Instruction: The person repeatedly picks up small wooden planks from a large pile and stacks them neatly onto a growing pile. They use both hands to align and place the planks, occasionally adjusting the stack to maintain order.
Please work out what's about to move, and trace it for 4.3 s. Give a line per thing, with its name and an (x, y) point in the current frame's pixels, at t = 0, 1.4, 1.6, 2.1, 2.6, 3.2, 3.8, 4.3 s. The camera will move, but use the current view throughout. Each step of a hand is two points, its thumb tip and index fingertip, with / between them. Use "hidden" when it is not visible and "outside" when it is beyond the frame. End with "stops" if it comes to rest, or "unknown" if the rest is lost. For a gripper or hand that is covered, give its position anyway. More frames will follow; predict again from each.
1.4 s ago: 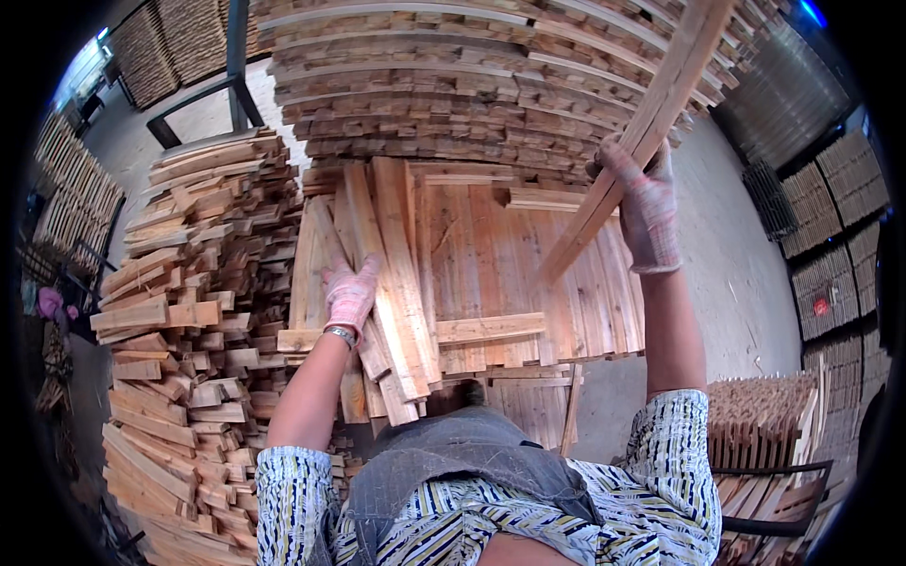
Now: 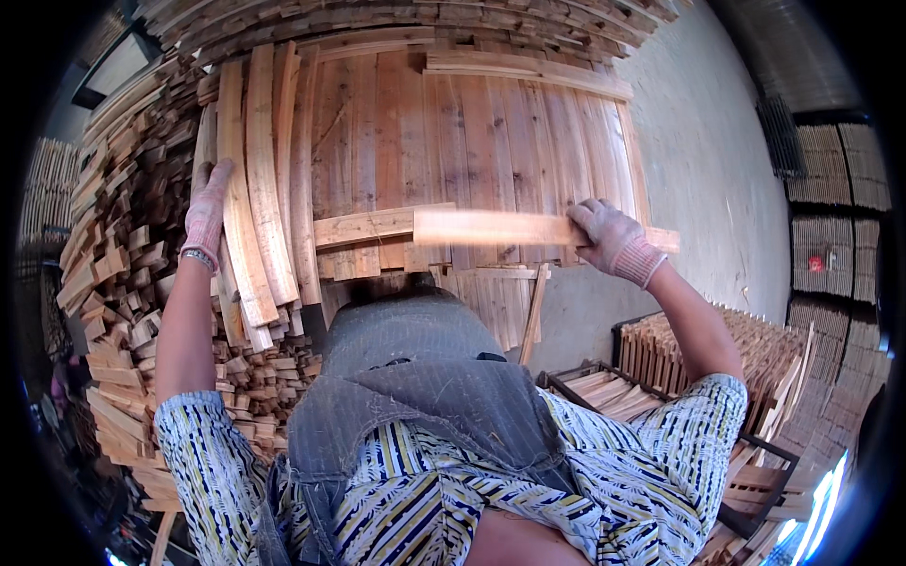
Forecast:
flat wooden slat: (545, 229) (598, 235) stops
bundle of wooden planks: (255, 191) (261, 182) (266, 177) (267, 173) (481, 136) (493, 144) stops
narrow wooden slat: (368, 40) (368, 40) (368, 40) (368, 40) (368, 40) (368, 40) (317, 60) (306, 68)
left hand: (224, 159)/(218, 162) (220, 162)/(218, 174) (222, 179)/(241, 181) (253, 191)/(250, 172) (468, 154)/(444, 131) (407, 134)/(411, 111) (321, 67)/(330, 49) (320, 79)/(331, 59)
right hand: (579, 244)/(574, 215) (422, 140)/(421, 131) (330, 128)/(316, 146) (294, 170)/(325, 133) (515, 138)/(515, 136) (475, 180)/(532, 126) (479, 186)/(536, 132) (482, 183)/(535, 132)

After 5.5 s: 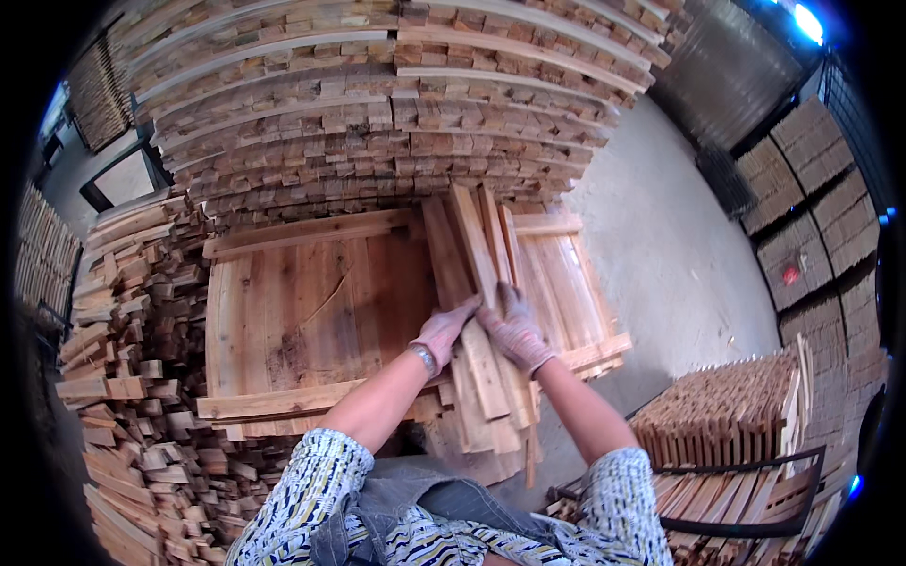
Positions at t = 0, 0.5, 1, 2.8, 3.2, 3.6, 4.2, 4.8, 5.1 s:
bundle of wooden planks: (481, 311) (483, 314) (474, 318) (495, 308) (494, 311) (500, 318) (503, 306) stops
pair of pale planks: (462, 318) (349, 323) (300, 327) (233, 336) (237, 338) (233, 341) (244, 341) (245, 333) (215, 334)
light wooden plank: hidden (480, 295) (396, 308) (250, 336) (250, 336) (250, 336) (250, 336) (251, 332) (223, 332)
brown wooden plank: hidden hidden hidden hidden hidden hidden (455, 295) (276, 321) (248, 322)
left hand: (477, 298)/(463, 308) (363, 303)/(360, 308) (321, 317)/(281, 287) (241, 321)/(234, 314) (244, 324)/(231, 319) (244, 322)/(237, 318) (247, 323)/(235, 316) (252, 325)/(240, 319) (223, 326)/(219, 318)
right hand: (481, 310)/(506, 282) (474, 310)/(499, 280) (400, 320)/(432, 280) (488, 296)/(514, 263) (483, 321)/(507, 276) (498, 323)/(532, 302) (470, 314)/(482, 294) (266, 327)/(296, 304) (237, 331)/(271, 311)

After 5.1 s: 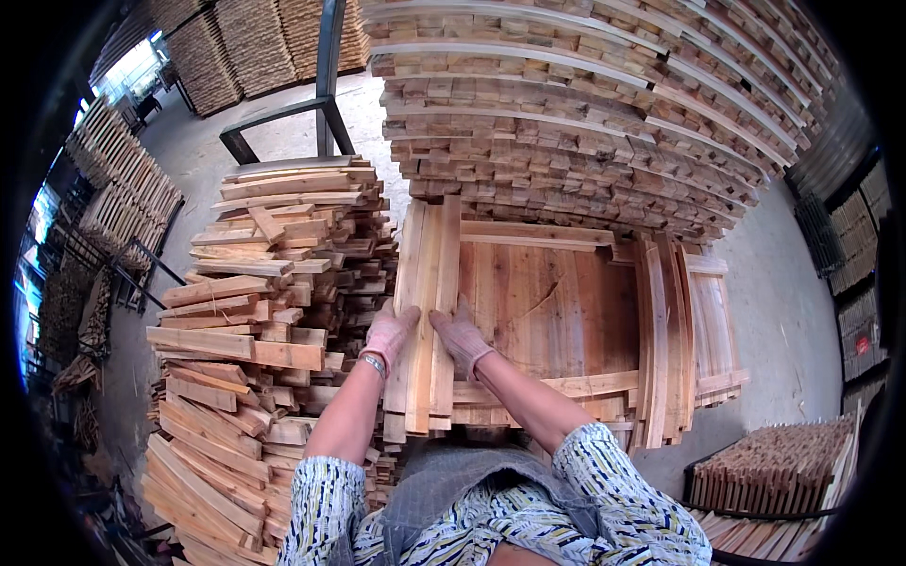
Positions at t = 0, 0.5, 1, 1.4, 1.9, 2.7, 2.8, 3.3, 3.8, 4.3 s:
bundle of wooden planks: (665, 337) (665, 337) (665, 337) (665, 337) (665, 337) (665, 337) (665, 337) (665, 337) (685, 329) (683, 335)
pair of wooden planks: hidden hidden (654, 328) (622, 328) (586, 326) (510, 320) (509, 321) (478, 325) stops
few wooden planks: hidden hidden hidden hidden hidden hidden hidden (667, 336) (663, 337) (627, 340)
left hand: (419, 308)/(404, 299) (409, 306)/(400, 304) (446, 325)/(416, 300) (441, 329)/(412, 301) (454, 329)/(423, 307) (439, 329)/(427, 307) (436, 328)/(426, 308) (416, 323)/(407, 300) (417, 325)/(406, 301) (434, 325)/(421, 306)
right hand: (433, 315)/(464, 302) (426, 307)/(442, 303) (647, 338)/(650, 312) (592, 346)/(621, 304) (572, 333)/(586, 310) (492, 322)/(510, 297) (496, 319)/(509, 301) (620, 329)/(635, 297) (648, 340)/(673, 310) (613, 330)/(647, 308)

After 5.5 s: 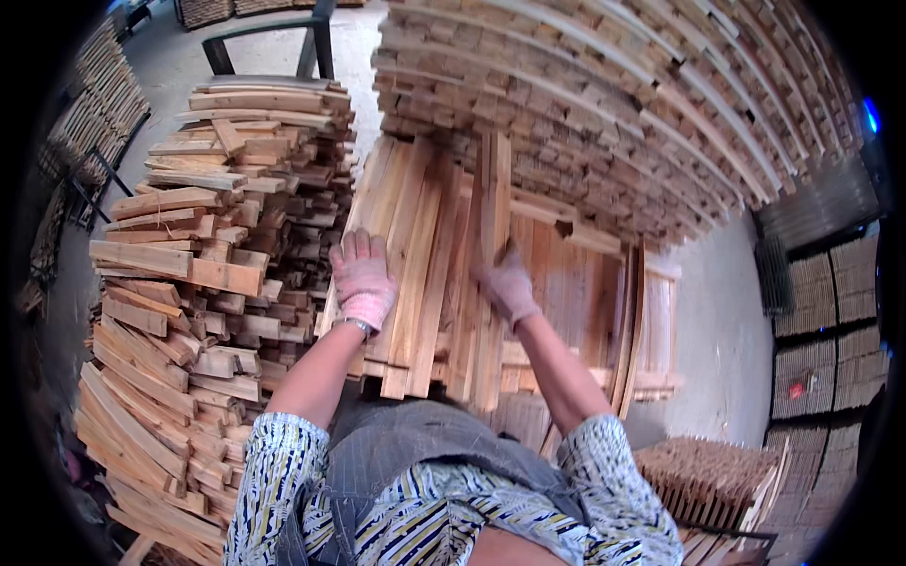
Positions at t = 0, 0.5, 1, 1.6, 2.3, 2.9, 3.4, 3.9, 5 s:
few wooden planks: (488, 269) (476, 273) (454, 267) (458, 279) (445, 273) (445, 273) (445, 273) (445, 273) hidden
thin wooden plank: (631, 328) (631, 328) (631, 328) (631, 328) (632, 317) (475, 289) (475, 276) (448, 281) (448, 281)
left hand: (388, 271)/(374, 241) (389, 267)/(375, 239) (386, 270)/(375, 237) (377, 272)/(367, 246) (375, 264)/(367, 241) (379, 265)/(371, 239) (393, 263)/(380, 238) (346, 282)/(350, 266) (185, 260)/(200, 255)
right hand: (475, 268)/(503, 245) (458, 264)/(487, 251) (435, 263)/(467, 236) (453, 267)/(460, 254) (626, 325)/(644, 306) (470, 271)/(480, 257) (479, 255)/(492, 243) (419, 236)/(423, 219) (222, 201)/(223, 226)

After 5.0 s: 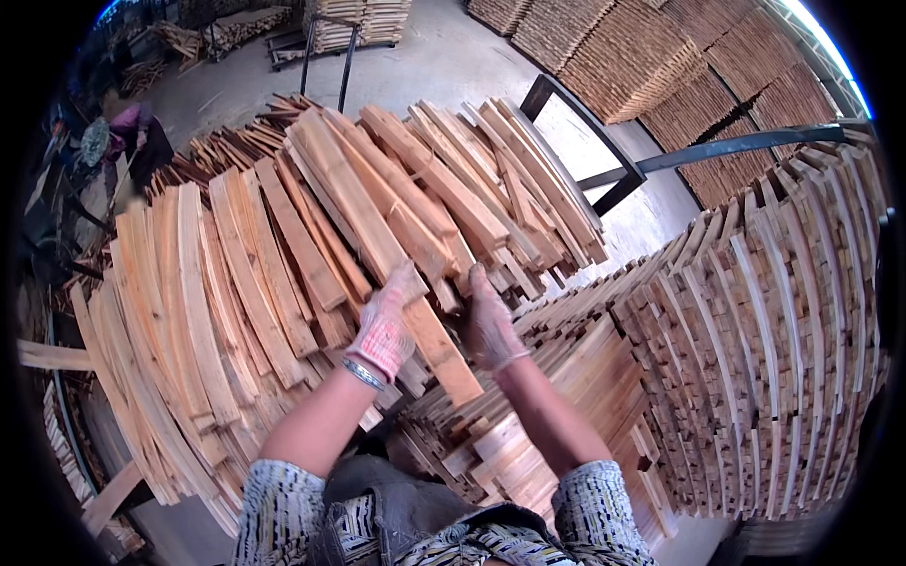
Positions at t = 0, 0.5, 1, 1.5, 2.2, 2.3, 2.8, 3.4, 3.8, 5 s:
large bundle of wooden planks: (385, 219) (378, 228) (404, 316) (361, 311) (370, 262) (374, 257) (360, 255) (350, 265) (346, 268) (565, 388)
tan wooden plank: hidden hidden hidden hidden hidden (438, 193) (441, 154) (379, 249) (393, 275) (633, 406)
left hand: (409, 265)/(418, 268) (410, 281)/(392, 288) (427, 437)/(432, 413) (318, 318)/(319, 307) (354, 285)/(362, 293) (355, 285)/(364, 294) (357, 287)/(376, 287) (340, 286)/(363, 288) (324, 297)/(351, 302) (500, 433)/(498, 361)
right hand: (487, 259)/(456, 266) (446, 255)/(453, 276) (518, 341)/(474, 344) (420, 345)/(408, 343) (452, 308)/(467, 311) (473, 302)/(497, 277) (495, 235)/(502, 212) (401, 287)/(440, 262) (421, 265)/(396, 278) (573, 531)/(625, 397)

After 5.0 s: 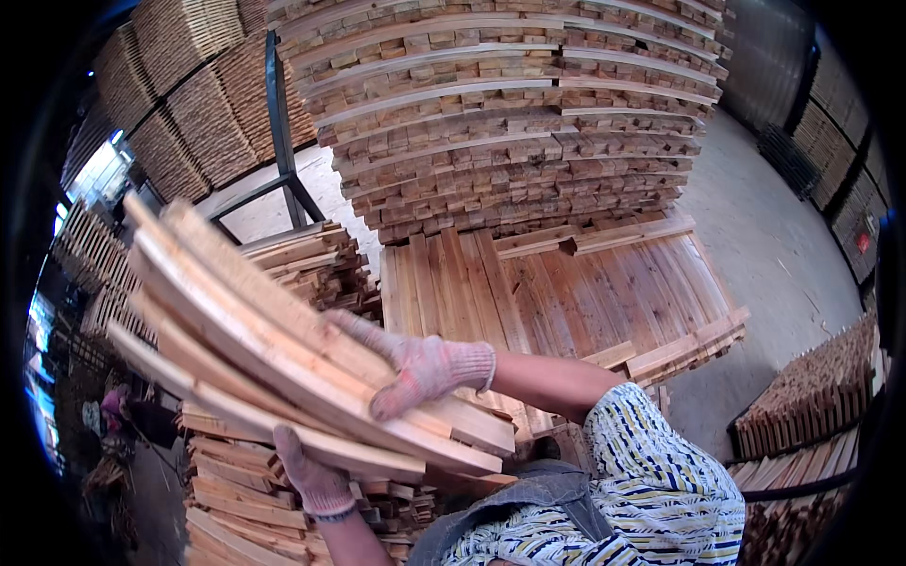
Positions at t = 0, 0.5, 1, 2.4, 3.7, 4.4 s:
large bundle of wooden planks: (304, 361) (318, 174) (408, 221) (471, 340) (447, 350) (480, 357)
tan wooden plank: (319, 318) (370, 140) (454, 198) (563, 310) (542, 319) (542, 319)
left hand: (274, 429)/(285, 393) (340, 301)/(340, 286) (417, 300)/(401, 255) (440, 317)/(412, 322) (420, 314)/(422, 315) (453, 326)/(457, 325)
right hand: (377, 425)/(331, 313) (440, 353)/(430, 210) (438, 313)/(460, 226) (546, 296)/(560, 279) (436, 321)/(470, 300) (487, 313)/(498, 301)

